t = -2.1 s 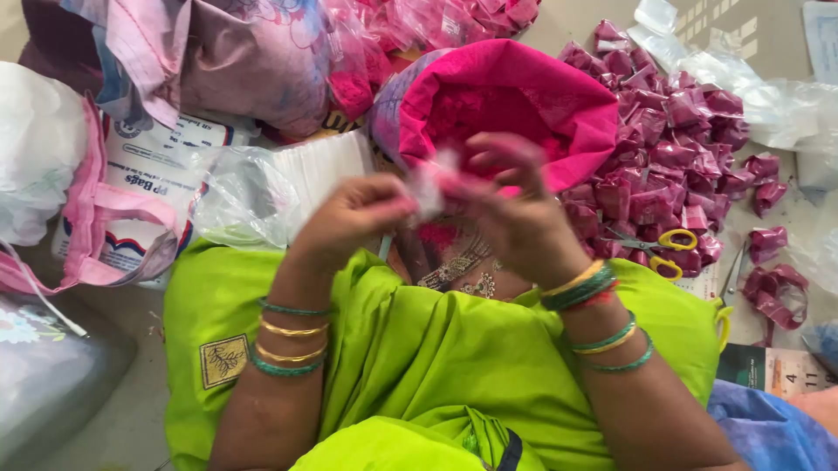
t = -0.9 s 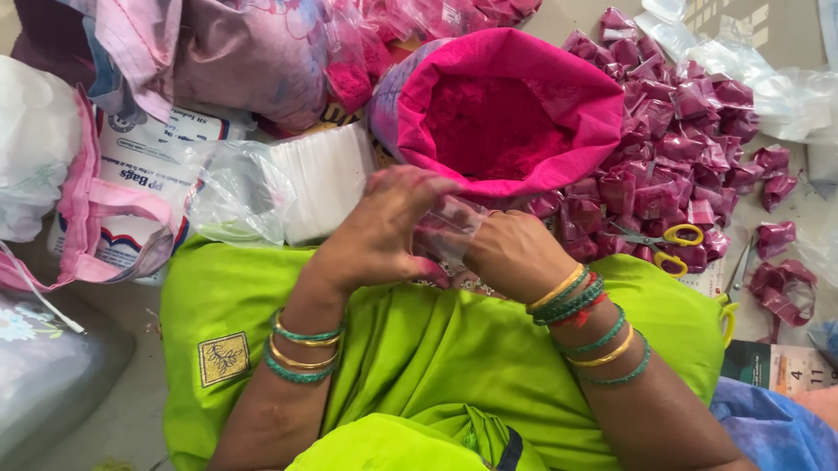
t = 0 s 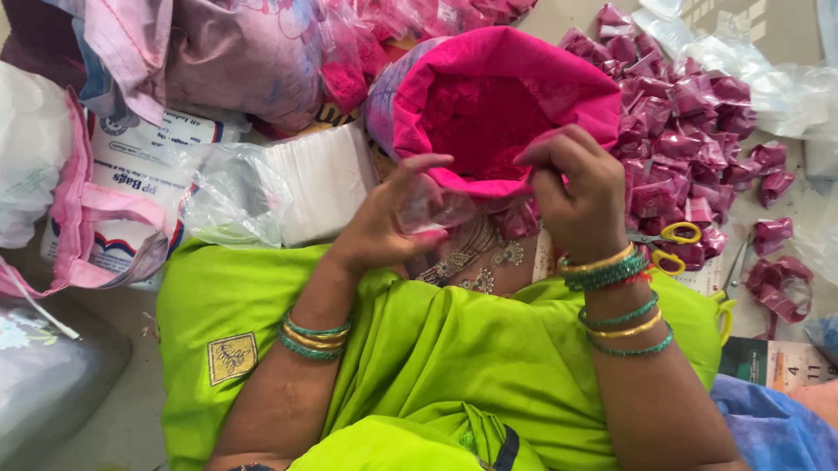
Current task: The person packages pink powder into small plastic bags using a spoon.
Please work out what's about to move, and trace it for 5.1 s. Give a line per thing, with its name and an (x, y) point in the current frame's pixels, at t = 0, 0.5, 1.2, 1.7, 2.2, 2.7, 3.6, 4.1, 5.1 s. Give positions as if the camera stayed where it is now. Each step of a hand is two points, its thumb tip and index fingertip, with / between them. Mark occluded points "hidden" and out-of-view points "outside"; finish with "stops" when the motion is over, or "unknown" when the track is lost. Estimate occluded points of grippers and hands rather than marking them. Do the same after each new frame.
small clear plastic bag: (433, 208) (371, 165) (381, 155) (388, 157) (396, 158) (398, 161) (408, 160) stops
metal spoon: hidden hidden hidden hidden (515, 157) (505, 141) (508, 114) (466, 127) (499, 143)
left hand: (442, 239)/(447, 160) (404, 188)/(367, 102) (411, 184)/(376, 105) (411, 187)/(383, 109) (415, 189)/(391, 110) (416, 191)/(394, 116) (419, 191)/(402, 116) stops
right hand: (543, 168)/(526, 159) (505, 190)/(519, 173) (508, 152)/(522, 148) (508, 127)/(523, 127) (509, 145)/(525, 147) (530, 121)/(547, 120) (563, 88)/(570, 85) (498, 103)/(514, 105) (492, 148)/(508, 144)

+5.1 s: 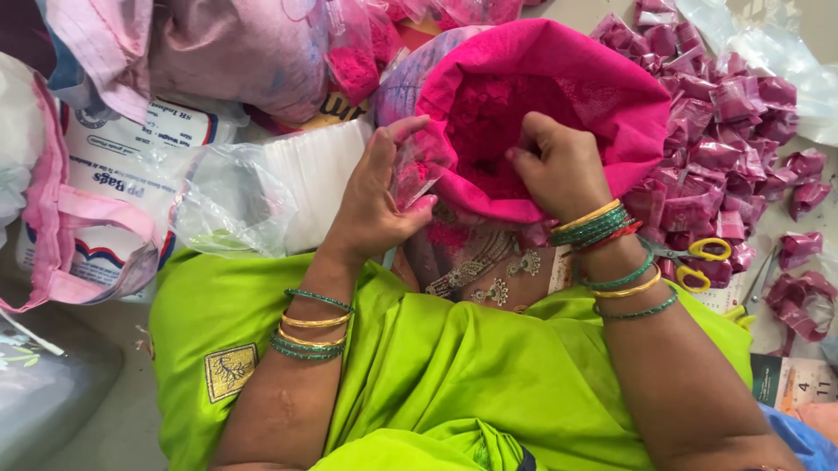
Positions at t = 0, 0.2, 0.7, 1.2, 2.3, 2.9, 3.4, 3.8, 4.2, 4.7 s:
metal spoon: (524, 144) (528, 145) (526, 134) (518, 125) hidden (522, 137) (541, 121) (515, 126) (449, 167) (541, 117)
right hand: (515, 147)/(534, 145) (528, 141)/(545, 142) (569, 116)/(584, 116) (580, 102)/(592, 104) (504, 156)/(519, 149) (556, 124)/(574, 121) (598, 105)/(613, 110) (567, 111)/(588, 112) (487, 166)/(496, 167) (576, 114)/(598, 130)

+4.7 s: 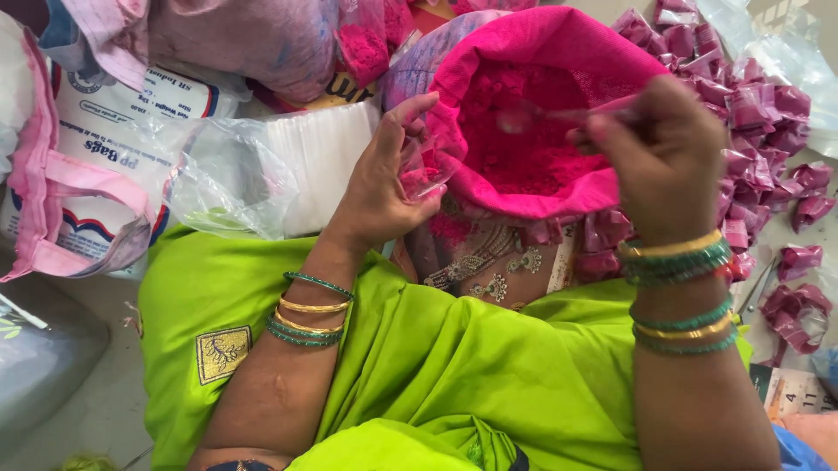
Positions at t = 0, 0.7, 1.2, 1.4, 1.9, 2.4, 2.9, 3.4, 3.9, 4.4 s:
small clear plastic bag: (428, 165) (430, 166) (430, 167) (430, 161) (429, 161) (419, 171) (415, 158) (518, 129) (551, 127) (563, 91)
metal spoon: (566, 115) (540, 144) (543, 133) (554, 123) (514, 130) (437, 201) hidden hidden hidden hidden
left hand: (441, 194)/(429, 100) (443, 194)/(433, 101) (443, 194)/(434, 99) (441, 193)/(431, 97) (438, 193)/(425, 99) (440, 197)/(422, 100) (437, 183)/(418, 77) (523, 156)/(533, 39) (518, 120)/(494, 44) (464, 89)/(460, 48)
right hand: (602, 115)/(624, 133) (549, 137)/(564, 138) (591, 114)/(610, 110) (608, 109)/(625, 114) (568, 111)/(584, 107) (477, 233)/(484, 233) (542, 148)/(563, 134) (562, 165)/(550, 128) (592, 124)/(588, 107) (586, 109)/(589, 87)

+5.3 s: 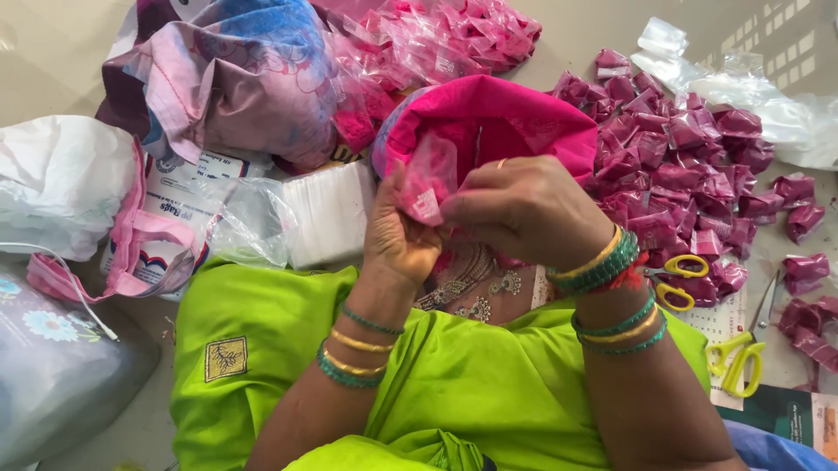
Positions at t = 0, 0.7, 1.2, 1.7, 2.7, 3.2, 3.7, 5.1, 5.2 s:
small clear plastic bag: (428, 181) (375, 200) (379, 211) (380, 215) (396, 202) (401, 188) (404, 180) (401, 170) (403, 170)
metal spoon: (478, 141) (478, 141) hidden hidden (479, 176) (481, 148) (490, 139) (482, 136) (482, 137)
left hand: (391, 166)/(418, 161) (336, 185)/(360, 179) (348, 189)/(365, 189) (351, 188)/(370, 189) (357, 190)/(382, 185) (353, 183)/(368, 186) (373, 191)/(370, 179) (334, 184)/(365, 176) (334, 184)/(364, 177)
right hand: (468, 221)/(450, 214) (496, 156)/(498, 146) (487, 155)/(501, 160) (484, 153)/(493, 147) (497, 165)/(506, 164) (528, 133)/(533, 132) (545, 122)/(545, 118) (538, 115)/(539, 115) (538, 115)/(539, 115)

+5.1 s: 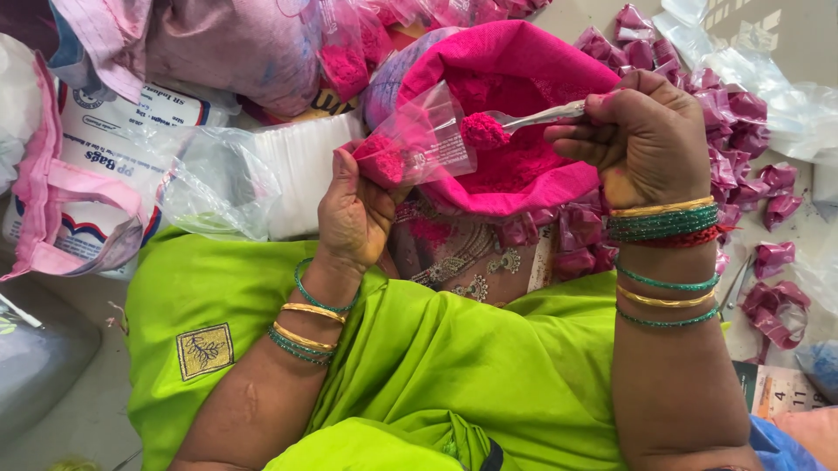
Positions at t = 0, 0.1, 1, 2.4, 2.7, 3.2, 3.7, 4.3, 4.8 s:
small clear plastic bag: (416, 140) (419, 141) (430, 162) (410, 135) (409, 138) (420, 142) (421, 150) (357, 156) (363, 161)
metal spoon: (540, 118) (540, 118) (463, 171) (513, 146) (510, 142) (559, 104) (453, 159) (532, 125) hidden
left hand: (333, 151)/(370, 143) (334, 151)/(370, 144) (362, 159)/(406, 159) (360, 160)/(381, 144) (360, 160)/(381, 144) (368, 162)/(388, 143) (360, 160)/(394, 143) (326, 149)/(376, 175) (327, 142)/(370, 193)
right hand: (604, 98)/(607, 99) (602, 98)/(607, 99) (486, 188)/(498, 182) (514, 141)/(522, 141) (547, 122)/(562, 120) (623, 85)/(634, 90) (479, 162)/(496, 167) (550, 120)/(561, 126) (504, 183)/(479, 161)

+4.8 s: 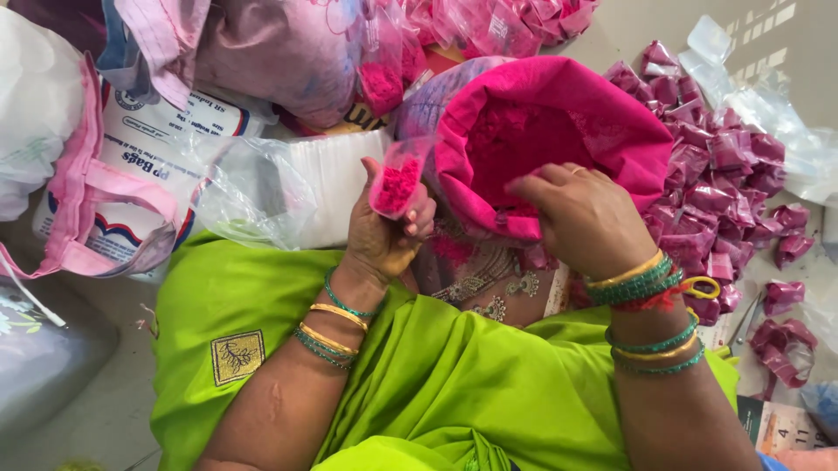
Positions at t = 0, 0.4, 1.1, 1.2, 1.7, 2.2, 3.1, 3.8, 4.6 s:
small clear plastic bag: (398, 179) (438, 155) (549, 77) (624, 3) outside hidden hidden hidden hidden
left hand: (364, 158)/(403, 211) (368, 166)/(403, 153) (397, 164)/(403, 141) (363, 158)/(385, 149) (342, 149)/(378, 146) (386, 143)/(393, 141) (290, 183)/(274, 180) (280, 177)/(272, 173) (255, 173)/(248, 176)
right hand: (538, 212)/(515, 189) (440, 203)/(464, 155) (600, 47)/(635, 3) outside outside outside (651, 184)/(637, 178) (649, 187)/(636, 178) (620, 198)/(605, 188)

